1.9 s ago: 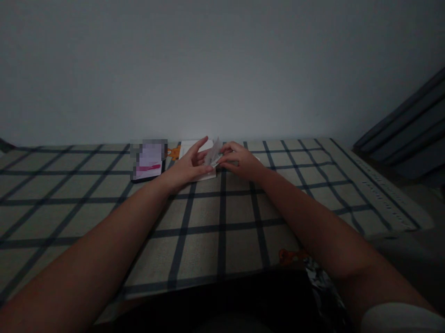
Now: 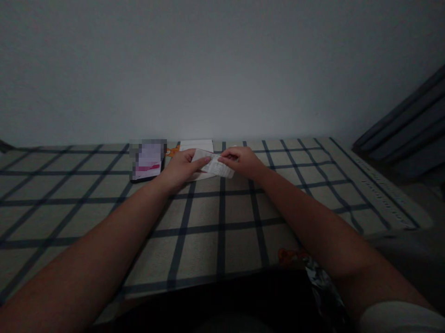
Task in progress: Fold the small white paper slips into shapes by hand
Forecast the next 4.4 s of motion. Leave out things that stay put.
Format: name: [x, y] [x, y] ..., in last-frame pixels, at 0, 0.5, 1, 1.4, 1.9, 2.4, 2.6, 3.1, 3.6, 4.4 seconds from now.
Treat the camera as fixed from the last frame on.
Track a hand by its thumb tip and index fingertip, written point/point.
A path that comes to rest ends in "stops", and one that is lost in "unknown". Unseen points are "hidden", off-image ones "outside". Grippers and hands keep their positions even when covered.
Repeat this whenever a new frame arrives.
small white printed paper slip: [213, 164] [214, 164] [214, 165] [214, 166] [212, 167] [212, 178] [212, 177] [214, 172] [214, 174] [213, 160]
left hand: [215, 159]/[213, 157] [213, 159]/[213, 158] [214, 161]/[213, 160] [214, 160]/[212, 162] [206, 162]/[201, 164] [214, 172]/[215, 174] [213, 170]/[212, 174] [214, 168]/[214, 172] [214, 169]/[215, 171] [208, 158]/[209, 161]

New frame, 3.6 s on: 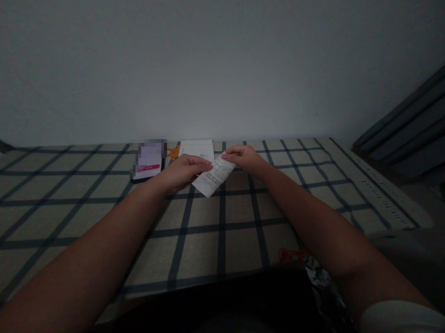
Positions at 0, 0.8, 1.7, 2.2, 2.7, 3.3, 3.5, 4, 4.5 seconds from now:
small white printed paper slip: [214, 174] [214, 160] [214, 157] [215, 160] [216, 163] [215, 163] [214, 160] [215, 156] [215, 153]
left hand: [214, 169]/[215, 171] [208, 158]/[209, 161] [208, 157]/[208, 162] [210, 160]/[210, 165] [211, 161]/[209, 167] [210, 160]/[209, 165] [207, 158]/[208, 162] [210, 155]/[206, 164] [213, 159]/[207, 164]
right hand: [221, 158]/[222, 159] [219, 154]/[218, 157] [219, 157]/[223, 159] [218, 155]/[222, 158] [223, 148]/[224, 154] [225, 140]/[225, 154] [225, 137]/[223, 156] [219, 157]/[225, 160] [218, 155]/[221, 157]

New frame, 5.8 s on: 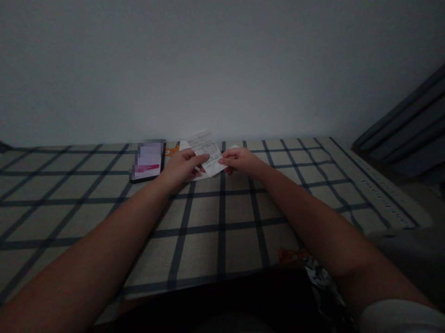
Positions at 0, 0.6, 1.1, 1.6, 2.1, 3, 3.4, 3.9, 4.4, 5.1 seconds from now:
small white printed paper slip: [207, 153] [203, 150] [208, 152] [214, 155] [212, 158] [216, 166] [215, 171] [211, 163] stops
left hand: [210, 157]/[206, 163] [206, 152]/[203, 156] [210, 158]/[211, 155] [205, 146]/[211, 155] [216, 163]/[213, 161] [215, 162]/[215, 164] [215, 167]/[213, 171] [210, 159]/[207, 166] [212, 160]/[208, 166] [208, 157]/[206, 163]
right hand: [218, 162]/[221, 165] [220, 158]/[215, 152] [217, 159]/[218, 163] [217, 156]/[221, 160] [219, 156]/[222, 154] [218, 158]/[219, 161] [217, 162]/[218, 165] [217, 159]/[222, 158] [219, 162]/[223, 163] [217, 158]/[220, 161]

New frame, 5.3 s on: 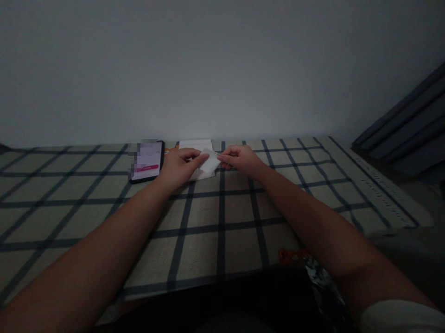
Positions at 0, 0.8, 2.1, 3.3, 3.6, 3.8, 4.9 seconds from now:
small white printed paper slip: [210, 162] [211, 171] [211, 168] [218, 156] [217, 156] [215, 153] [213, 152]
right hand: [216, 158]/[220, 162] [214, 162]/[218, 164] [215, 163]/[217, 164] [221, 151]/[224, 154] [220, 150]/[222, 154] [219, 150]/[221, 156] [219, 156]/[221, 156]

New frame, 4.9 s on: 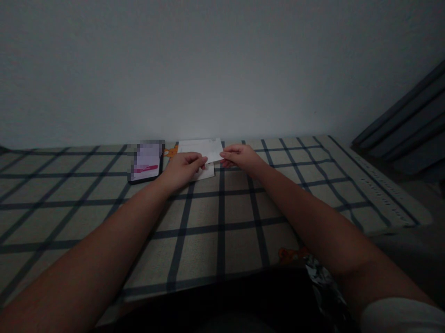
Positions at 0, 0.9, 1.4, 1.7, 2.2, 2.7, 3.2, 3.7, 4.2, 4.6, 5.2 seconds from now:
small white printed paper slip: [212, 152] [211, 159] [212, 166] [216, 169] [214, 175] [213, 175] [213, 175] [213, 178] [212, 174] [206, 167] [208, 169]
left hand: [209, 159]/[203, 170] [209, 160]/[200, 170] [212, 159]/[210, 164] [214, 165]/[211, 167] [213, 163]/[210, 166] [212, 162]/[210, 164] [212, 162]/[211, 165] [214, 164]/[213, 166] [210, 161]/[209, 162] [204, 154]/[201, 157] [206, 156]/[203, 158]
right hand: [218, 156]/[220, 156] [217, 156]/[219, 160] [216, 162]/[220, 164] [217, 160]/[219, 162] [215, 163]/[216, 164] [213, 164]/[215, 164] [214, 163]/[216, 164] [215, 165]/[217, 167] [218, 165]/[218, 166] [219, 165]/[221, 166] [221, 159]/[221, 161]

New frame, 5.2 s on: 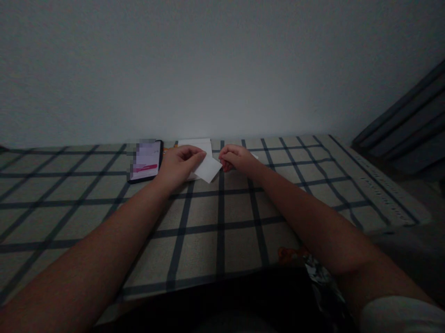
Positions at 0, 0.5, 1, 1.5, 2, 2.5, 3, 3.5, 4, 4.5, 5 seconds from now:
small white printed paper slip: [208, 168] [214, 171] [213, 177] [211, 178] [215, 172] [215, 170] [216, 167] [215, 163] [216, 162] [218, 164] [217, 166]
left hand: [205, 155]/[203, 157] [211, 160]/[212, 163] [212, 164]/[211, 169] [210, 166]/[209, 170] [207, 165]/[206, 168] [204, 163]/[204, 165] [202, 161]/[204, 163] [203, 153]/[205, 157] [209, 156]/[207, 165] [214, 162]/[206, 162] [216, 167]/[208, 166]
right hand: [220, 158]/[221, 160] [217, 160]/[220, 162] [215, 165]/[218, 167] [214, 165]/[221, 169] [218, 162]/[224, 165] [219, 160]/[226, 163] [221, 158]/[227, 161] [221, 153]/[227, 156] [221, 152]/[226, 155] [221, 157]/[214, 149] [222, 159]/[212, 156]

